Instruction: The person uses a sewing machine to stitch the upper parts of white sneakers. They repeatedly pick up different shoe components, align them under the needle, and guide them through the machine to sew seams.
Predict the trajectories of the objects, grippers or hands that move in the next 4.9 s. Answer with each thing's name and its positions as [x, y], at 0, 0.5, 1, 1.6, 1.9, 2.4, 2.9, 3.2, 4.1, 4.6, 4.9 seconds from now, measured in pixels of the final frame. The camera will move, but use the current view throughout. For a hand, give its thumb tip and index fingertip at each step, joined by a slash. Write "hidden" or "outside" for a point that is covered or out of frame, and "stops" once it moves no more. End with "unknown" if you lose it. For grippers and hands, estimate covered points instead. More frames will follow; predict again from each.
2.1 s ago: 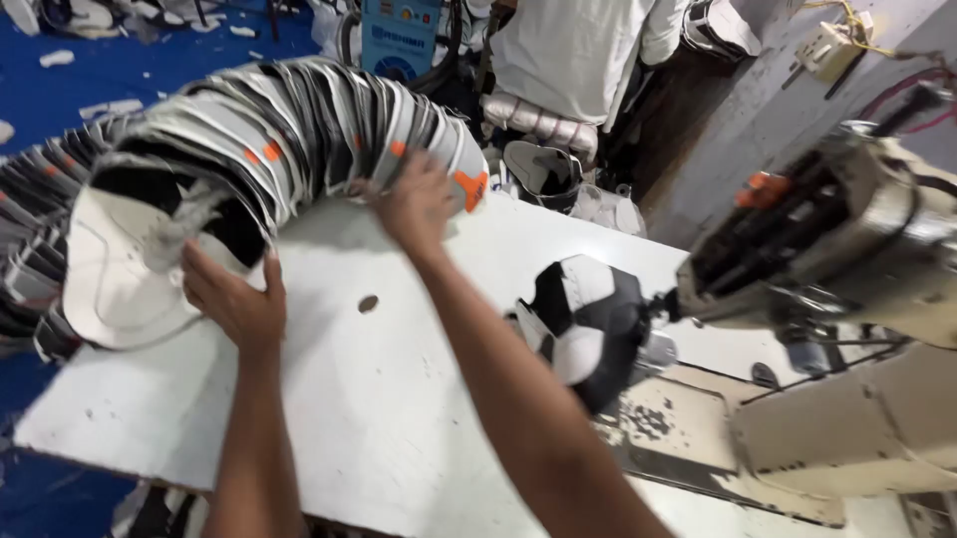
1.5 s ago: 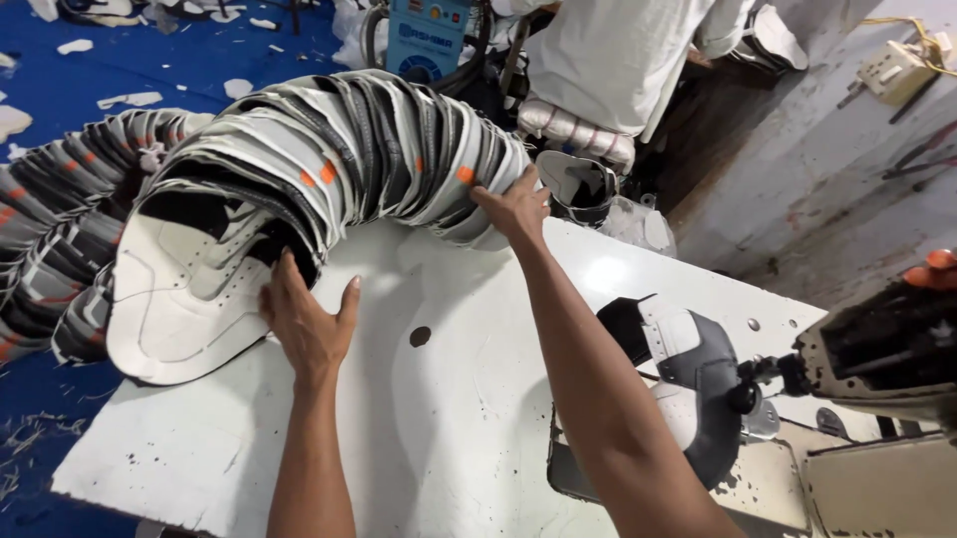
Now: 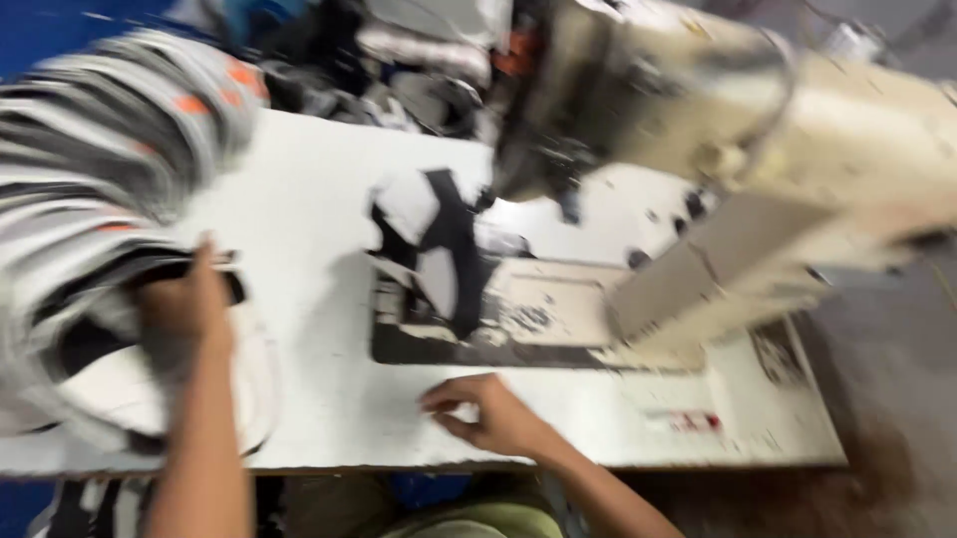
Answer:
curved stack of nested shoe uppers: [97, 194] hidden hidden [184, 152] stops
black and white shoe upper: [431, 247] [431, 247] [431, 247] [431, 247] [431, 247] [509, 280] [576, 308] [611, 323] hidden hidden hidden
black and white shoe upper: [165, 366] [225, 373] [312, 383] [517, 317] [494, 294] [476, 258] [464, 250] [465, 261] [464, 237] [459, 295] [463, 292]
red-handled thread snips: [688, 421] [723, 446] [772, 369] stops
right hand: [442, 416]/[426, 398] [736, 456]/[727, 437] [673, 404]/[674, 390] [571, 287]/[556, 282] [551, 298]/[547, 302] [515, 270]/[520, 292] [541, 213]/[550, 213] [608, 337]/[612, 326] [495, 276]/[483, 282] [511, 269]/[500, 278] [507, 260]/[496, 269]

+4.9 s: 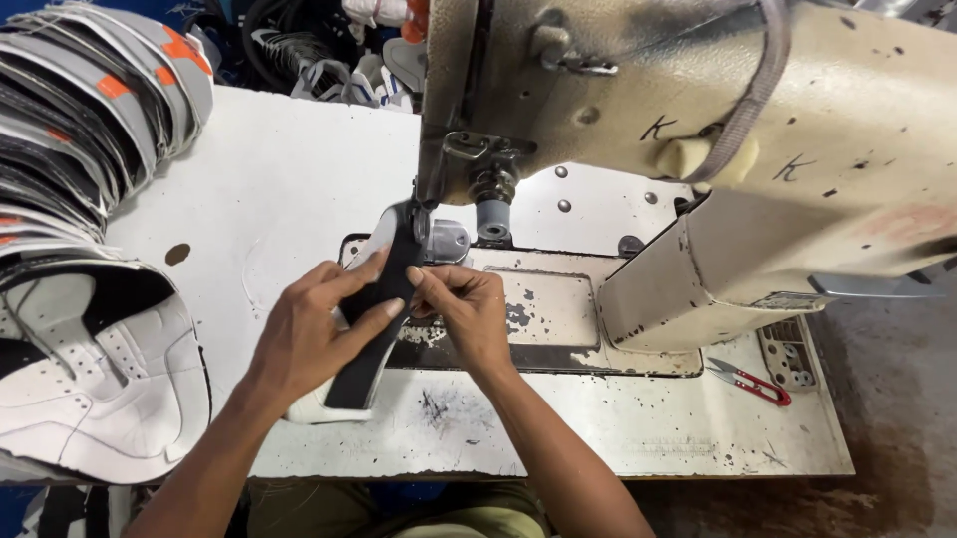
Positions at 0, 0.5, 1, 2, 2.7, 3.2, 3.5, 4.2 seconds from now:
black and white shoe upper: [368, 311] [378, 293] [367, 314] [376, 259] [360, 302] [363, 269] [365, 252] hidden
black and white shoe upper: [97, 366] [97, 366] [97, 366] [97, 366] [97, 367] [97, 384] [146, 370] [386, 312]
left hand: [396, 314]/[381, 253] [397, 275]/[359, 219] [361, 319]/[334, 254] [386, 273]/[318, 208] [120, 444]/outside [139, 474]/[114, 470] [86, 408]/[75, 371] [411, 315]/[392, 267]
right hand: [418, 275]/[410, 283] [397, 364]/[393, 330] [399, 326]/[398, 322] [401, 305]/[410, 324] [398, 280]/[389, 294] [392, 297]/[406, 331] [397, 282]/[404, 315] [438, 301]/[438, 315]

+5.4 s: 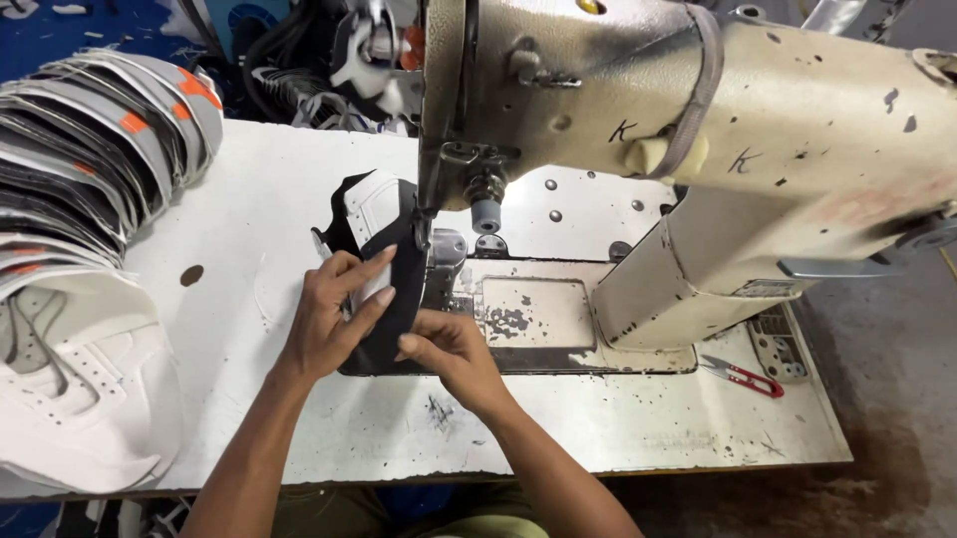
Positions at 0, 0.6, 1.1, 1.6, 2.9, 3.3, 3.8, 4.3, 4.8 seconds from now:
black and white shoe upper: [377, 262] [374, 244] [360, 298] [373, 296] [366, 272] [362, 259] [362, 286] [373, 264] [367, 242]
white shoe upper with blue, grey and orange trim: [82, 381] [82, 381] [82, 381] [82, 381] [82, 381] [82, 381] [84, 362] [84, 375] [211, 358]
left hand: [388, 291]/[390, 247] [384, 272]/[388, 223] [387, 296]/[364, 248] [399, 290]/[369, 238] [356, 332]/[309, 254] [369, 268]/[311, 218] [98, 438]/[16, 454] [92, 468]/[61, 470] [219, 388]/[203, 352]
right hand: [399, 341]/[393, 341] [403, 301]/[400, 289] [417, 284]/[413, 279] [417, 346]/[405, 337] [395, 286]/[386, 296] [368, 350]/[369, 342] [380, 324]/[376, 333] [397, 314]/[404, 336] [404, 284]/[413, 315]

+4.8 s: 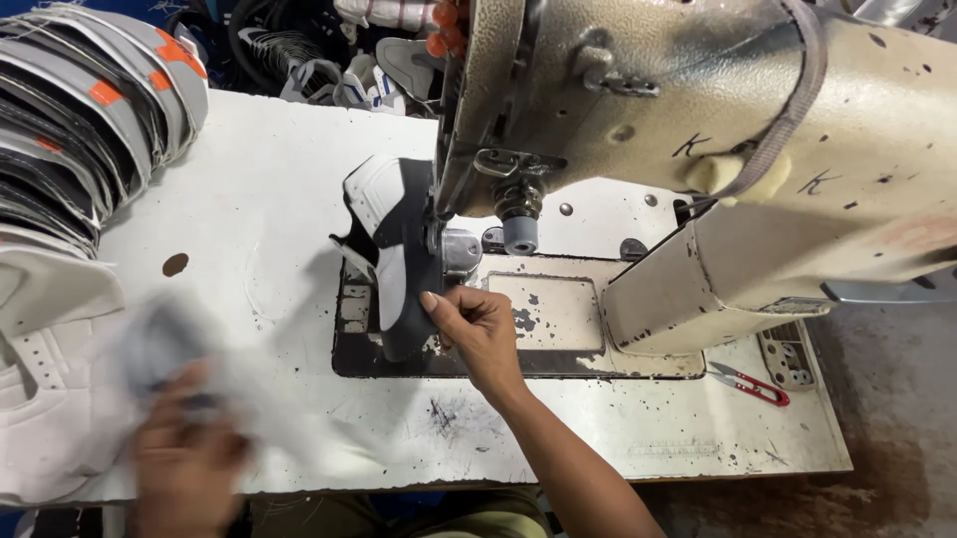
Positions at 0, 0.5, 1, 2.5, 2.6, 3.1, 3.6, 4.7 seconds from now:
black and white shoe upper: [392, 251] [417, 166] hidden hidden hidden hidden hidden hidden
white shoe upper with blue, grey and orange trim: [224, 381] [410, 302] [397, 277] [394, 243] [395, 241] [384, 314] [404, 302] [404, 298]
left hand: [231, 405]/[214, 364] [432, 317]/[396, 247] [421, 286]/[403, 246] [420, 228]/[412, 216] [421, 222]/[412, 216] [403, 314]/[383, 262] [431, 300]/[412, 247] [381, 290]/[358, 228]
right hand: [430, 298]/[439, 330] [474, 298]/[460, 303] [500, 225]/[510, 214] [441, 290]/[433, 285] [441, 287]/[433, 283] [444, 290]/[436, 288] [450, 323]/[437, 319] [424, 323]/[406, 333]

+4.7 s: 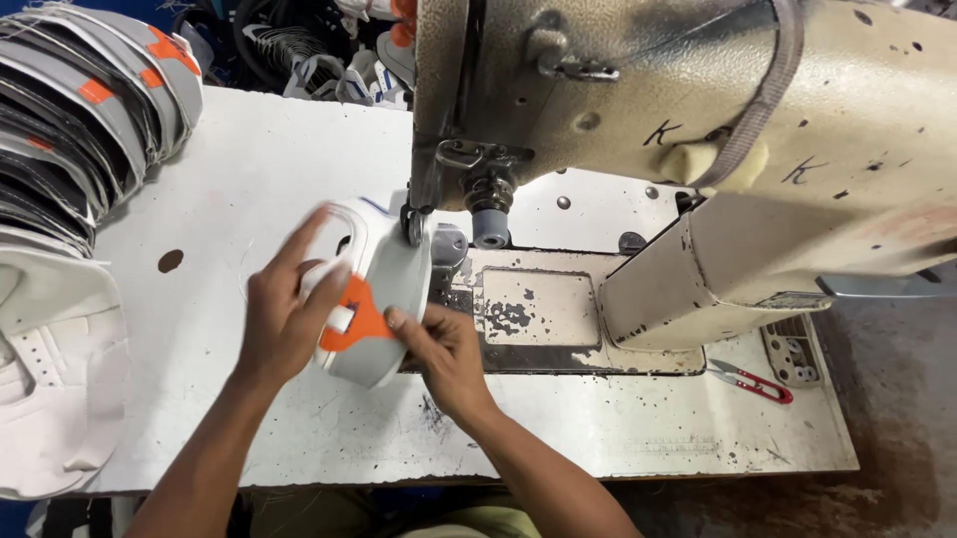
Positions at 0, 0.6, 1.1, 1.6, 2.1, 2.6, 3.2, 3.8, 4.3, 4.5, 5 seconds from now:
white shoe upper with blue, grey and orange trim: [366, 291] [357, 246] [340, 277] [323, 289] [311, 259] [325, 233] [320, 245] [273, 271] [233, 258] stops
white shoe upper with blue, grey and orange trim: [57, 371] [57, 371] [57, 371] [57, 371] [57, 371] [57, 371] [57, 371] [57, 371] outside [7, 375] [319, 326]
left hand: [349, 284]/[325, 221] [370, 282]/[296, 214] [364, 242]/[277, 165] [50, 451]/outside [81, 424]/[27, 442] [390, 282]/[382, 221] [393, 265]/[387, 209] [389, 246]/[385, 201] [46, 448]/outside [27, 464]/outside [383, 423]/[354, 396]
right hand: [395, 317]/[380, 328] [384, 339]/[378, 330] [374, 345]/[361, 339] [386, 346]/[395, 358] [398, 295]/[397, 312] [408, 293]/[399, 301] [428, 301]/[423, 294] [606, 354]/[600, 348] [447, 438]/[443, 433] [359, 453]/[356, 443] [351, 377]/[350, 357]

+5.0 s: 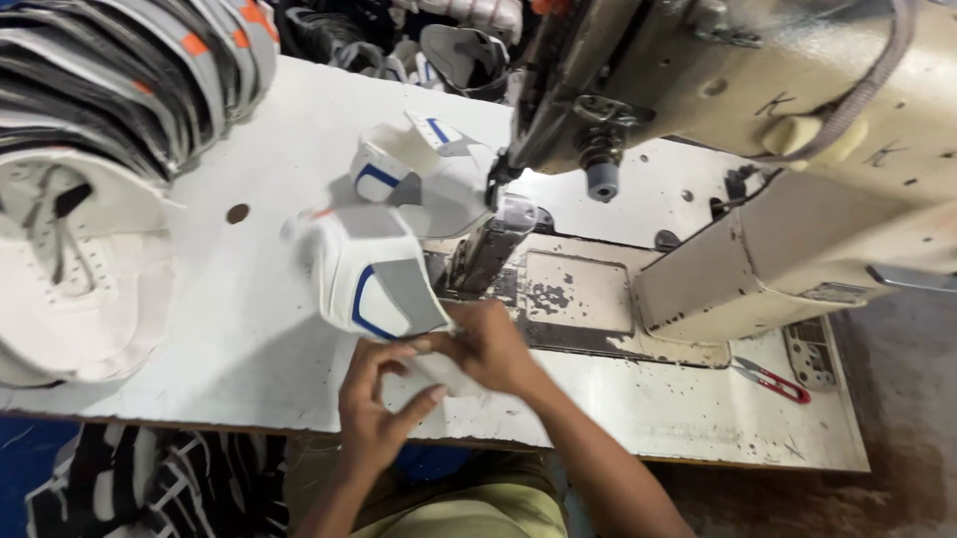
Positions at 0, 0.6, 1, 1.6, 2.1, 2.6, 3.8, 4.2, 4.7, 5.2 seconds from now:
white shoe upper with blue, grey and orange trim: [422, 172] [422, 172] [422, 172] [599, 172] [613, 180] hidden hidden hidden hidden hidden
white shoe upper with blue, grey and orange trim: [386, 291] [441, 270] [435, 236] [441, 239] [445, 230] [443, 214] [415, 250] [433, 298] [441, 258] [433, 278]
left hand: [440, 387]/[415, 360] [480, 280]/[464, 225] [473, 240]/[459, 195] [469, 214]/[452, 192] [447, 287]/[451, 220] [445, 278]/[450, 219] [460, 227]/[431, 200] [459, 290]/[441, 236] [466, 248]/[434, 196] [421, 293]/[406, 240]
right hand: [415, 341]/[412, 323] [513, 275]/[503, 279] [491, 249]/[491, 269] [541, 214]/[541, 216] [523, 252]/[526, 243] [449, 289]/[442, 292] [474, 253]/[471, 246] [483, 255]/[478, 250] [457, 331]/[451, 292] [464, 294]/[459, 295]

